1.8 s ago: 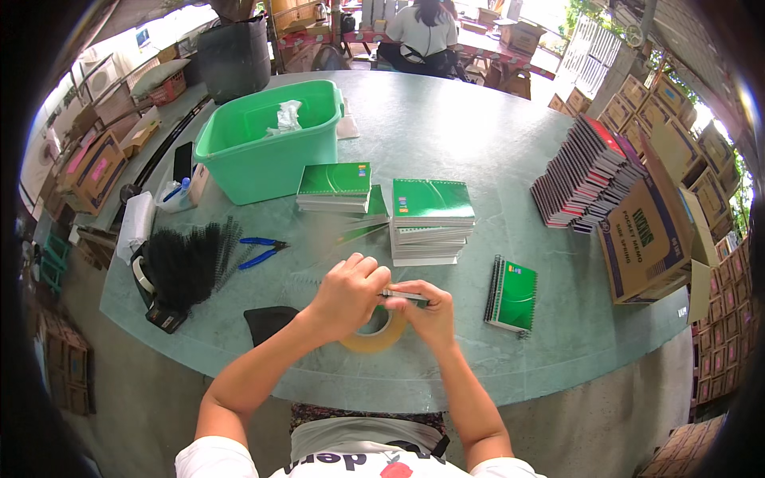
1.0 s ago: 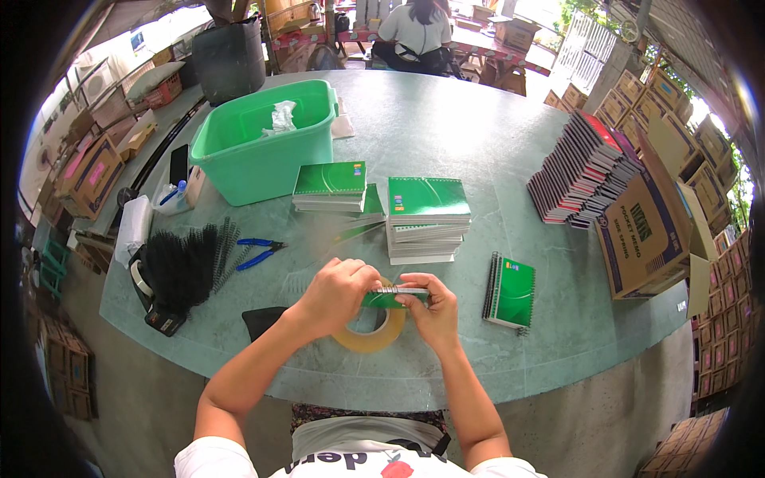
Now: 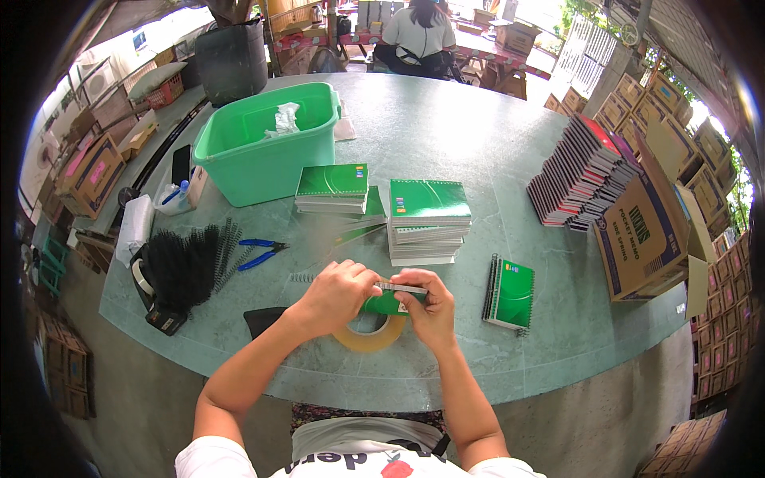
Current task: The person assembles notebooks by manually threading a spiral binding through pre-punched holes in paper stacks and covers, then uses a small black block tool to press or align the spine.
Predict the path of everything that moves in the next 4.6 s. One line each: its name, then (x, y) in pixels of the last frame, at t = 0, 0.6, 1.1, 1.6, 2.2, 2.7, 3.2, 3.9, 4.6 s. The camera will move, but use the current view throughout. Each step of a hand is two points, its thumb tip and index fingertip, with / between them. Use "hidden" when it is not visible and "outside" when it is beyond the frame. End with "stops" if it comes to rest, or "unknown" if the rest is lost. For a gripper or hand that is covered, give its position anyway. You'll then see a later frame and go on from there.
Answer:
green pocket notebook: (386, 300) (389, 296) (394, 299) (391, 300) (391, 297) (395, 294) (395, 295) (403, 299) (407, 294)
black spiral coil: (335, 281) (340, 276) (339, 289) (348, 287) (353, 288) (362, 280) (365, 283) (374, 287) (383, 283)
left hand: (374, 294)/(377, 282) (378, 290)/(382, 277) (390, 300)/(390, 286) (386, 292)/(386, 276) (383, 296)/(382, 278) (390, 294)/(387, 278) (389, 295)/(386, 280) (398, 298)/(400, 285) (412, 297)/(419, 280)
right hand: (391, 292)/(398, 279) (392, 299)/(401, 275) (402, 293)/(399, 279) (409, 283)/(397, 285) (396, 291)/(397, 277) (405, 291)/(405, 278) (413, 286)/(406, 275) (432, 286)/(415, 285) (418, 298)/(414, 292)

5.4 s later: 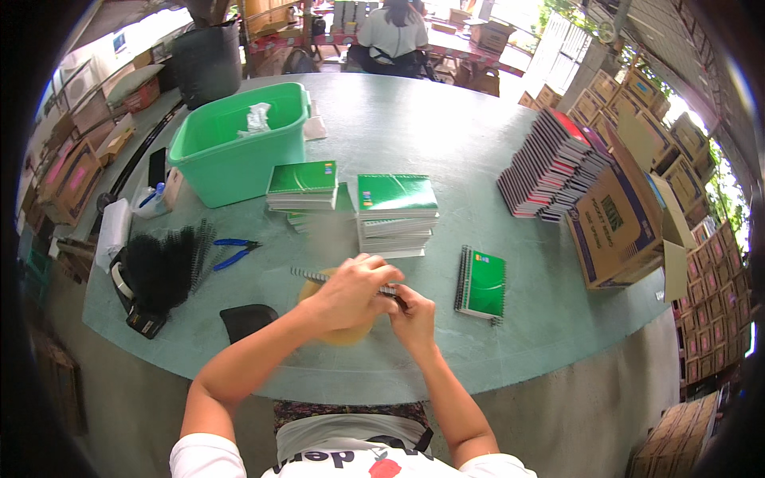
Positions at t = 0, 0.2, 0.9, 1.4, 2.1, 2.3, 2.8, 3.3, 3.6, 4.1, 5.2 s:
green pocket notebook: (359, 288) (339, 287) (496, 286) (483, 279) (469, 283) stops
green pocket notebook: (397, 192) (397, 192) (397, 192) (397, 192) (397, 192) (395, 190) (390, 193) (360, 250) (361, 276) (361, 281) (355, 282)
black spiral coil: (347, 283) (342, 280) (478, 285) (465, 279) stops
left hand: (386, 298)/(393, 284) (382, 303)/(389, 289) (372, 315)/(375, 298) (332, 313)/(333, 299) (300, 317)/(296, 311) (308, 316)/(305, 309) (307, 318)/(304, 311) (341, 254)/(335, 232) (354, 290)/(344, 274) (208, 281)/(206, 274) (315, 263)/(309, 252)
right hand: (385, 297)/(385, 286) (383, 300)/(382, 290) (484, 318)/(485, 302) (470, 315)/(471, 303) (378, 216)/(363, 209) (381, 216)/(363, 210) (386, 203)/(366, 201) (398, 262)/(402, 244) (363, 292)/(366, 281) (368, 286)/(367, 272) (363, 287)/(358, 273)

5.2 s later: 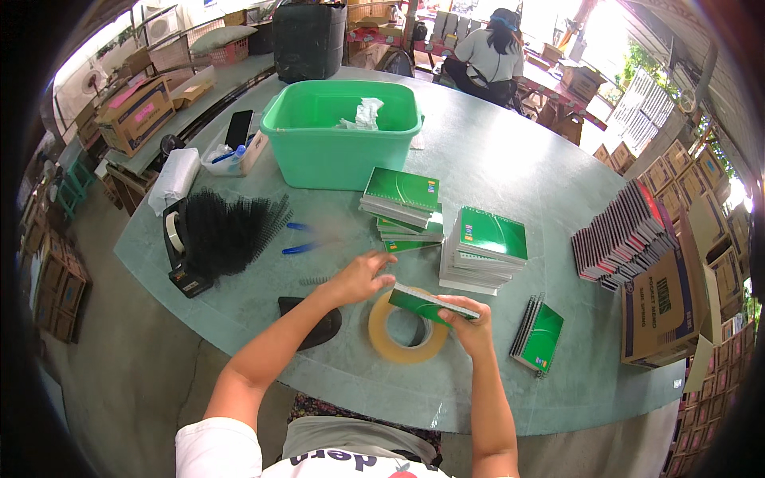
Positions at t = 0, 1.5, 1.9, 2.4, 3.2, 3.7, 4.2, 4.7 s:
green pocket notebook: (430, 306) (431, 310) (423, 304) (426, 305) (430, 308) (417, 302) stops
black block tool: (311, 323) (311, 323) (311, 323) (364, 284) (394, 290) (343, 339) (336, 343) (336, 343)
black spiral coil: (333, 281) (357, 286) (351, 282) hidden hidden (378, 287) stops
left hand: (393, 275)/(389, 262) (391, 295)/(390, 280) (382, 300)/(376, 289) (360, 286)/(374, 258) (382, 300)/(398, 280) (338, 319)/(339, 306) (369, 291)/(387, 277) (375, 293)/(378, 275)
right hand: (437, 312)/(436, 298) (437, 316)/(435, 304) (429, 313)/(427, 298) (431, 311)/(431, 296) (429, 312)/(429, 297) (429, 312)/(430, 290) (417, 305)/(419, 294) (415, 302)/(419, 292)

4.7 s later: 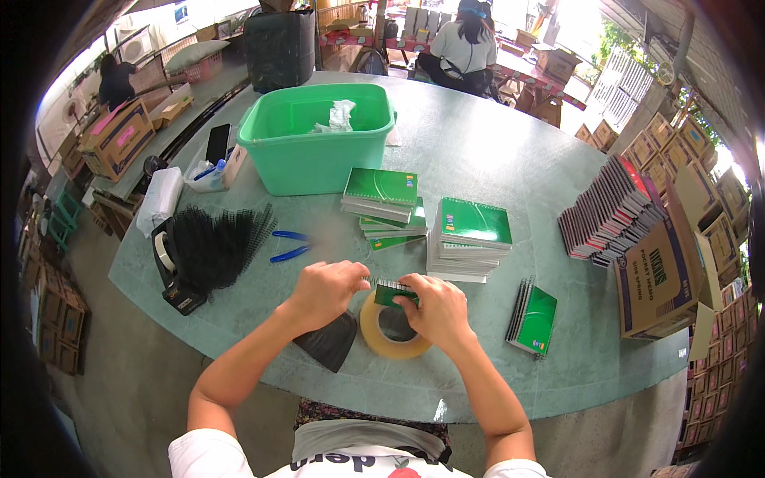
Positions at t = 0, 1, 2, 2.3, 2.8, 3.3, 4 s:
green pocket notebook: (403, 295) (401, 298) (398, 292) (399, 291) (401, 285) (404, 291) (424, 295)
black block tool: (330, 343) (330, 343) (334, 338) (336, 341) (333, 342) (370, 314) (424, 288)
black spiral coil: (371, 281) (372, 288) (367, 271) (370, 269) (376, 262) (380, 272) hidden
left hand: (363, 290)/(365, 273) (373, 288)/(358, 293) (338, 327)/(334, 301) (340, 331)/(336, 304) (336, 332)/(333, 308) (363, 300)/(381, 281) (404, 272)/(414, 246)
right hand: (404, 296)/(406, 286) (399, 297)/(401, 289) (396, 290)/(400, 277) (400, 284)/(406, 279) (400, 278)/(407, 268) (420, 290)/(423, 282) (426, 303)/(419, 287)

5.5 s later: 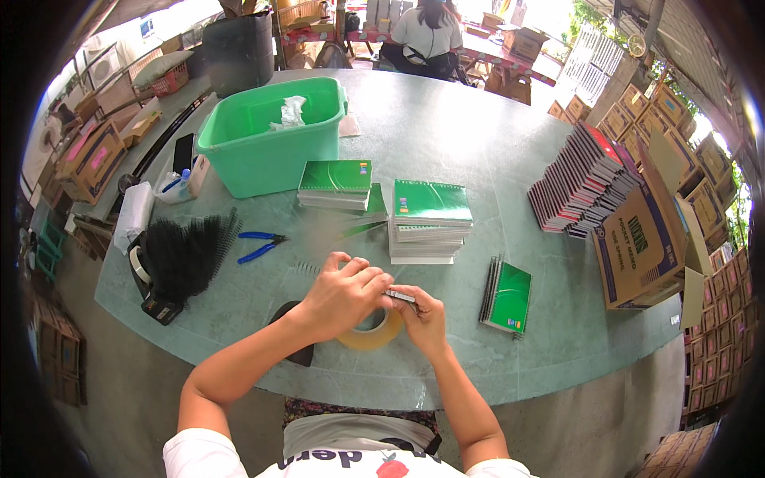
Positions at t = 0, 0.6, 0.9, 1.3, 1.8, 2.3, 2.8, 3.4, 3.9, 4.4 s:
green pocket notebook: (384, 294) (378, 292) (380, 296) (385, 306) (384, 298) (368, 298) (481, 294) (514, 296) (491, 299) (491, 299)
black spiral coil: (335, 277) (353, 281) (362, 281) (368, 289) (363, 283) (362, 286) (501, 302) (497, 291) (486, 293) (486, 293)
left hand: (385, 296)/(384, 284) (369, 295)/(368, 273) (376, 297)/(371, 275) (388, 295)/(383, 280) (399, 302)/(401, 287) (401, 309)/(408, 301) (438, 364)/(448, 344) (357, 321)/(359, 311) (330, 304)/(328, 298) (332, 305)/(328, 298)
right hand: (393, 300)/(390, 286) (394, 294)/(391, 281) (392, 298)/(388, 284) (402, 303)/(398, 291) (402, 304)/(403, 297) (402, 307)/(402, 297) (483, 298)/(483, 290) (534, 289)/(547, 271) (408, 228)/(395, 219) (412, 221)/(399, 215)

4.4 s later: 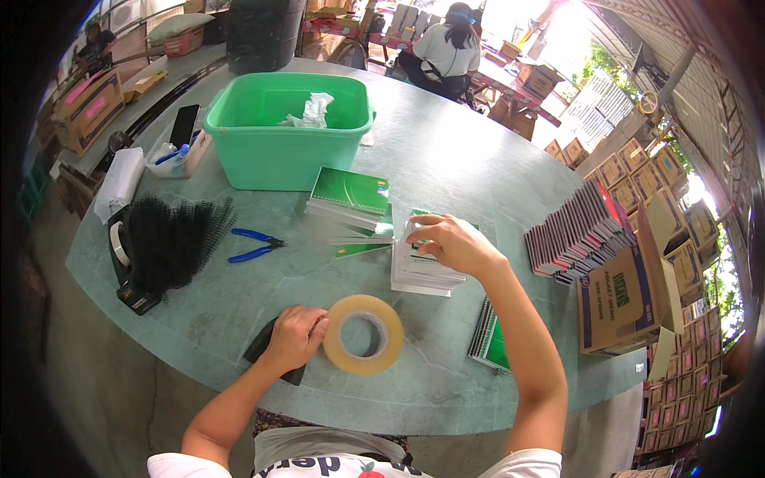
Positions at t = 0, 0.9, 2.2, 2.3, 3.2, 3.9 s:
green pocket notebook: (442, 232) (394, 310) (380, 307) stops
black spiral coil: hidden hidden (221, 250) (227, 245) (310, 297) (311, 294)
left hand: (326, 323)/(322, 315) (378, 316)/(379, 298) (227, 257)/(218, 254) (234, 248)/(230, 238) (326, 302)/(323, 284) (316, 334)/(314, 314)
right hand: (422, 251)/(410, 243) (397, 320)/(401, 303) (388, 315)/(388, 298) (387, 316)/(386, 299) stops

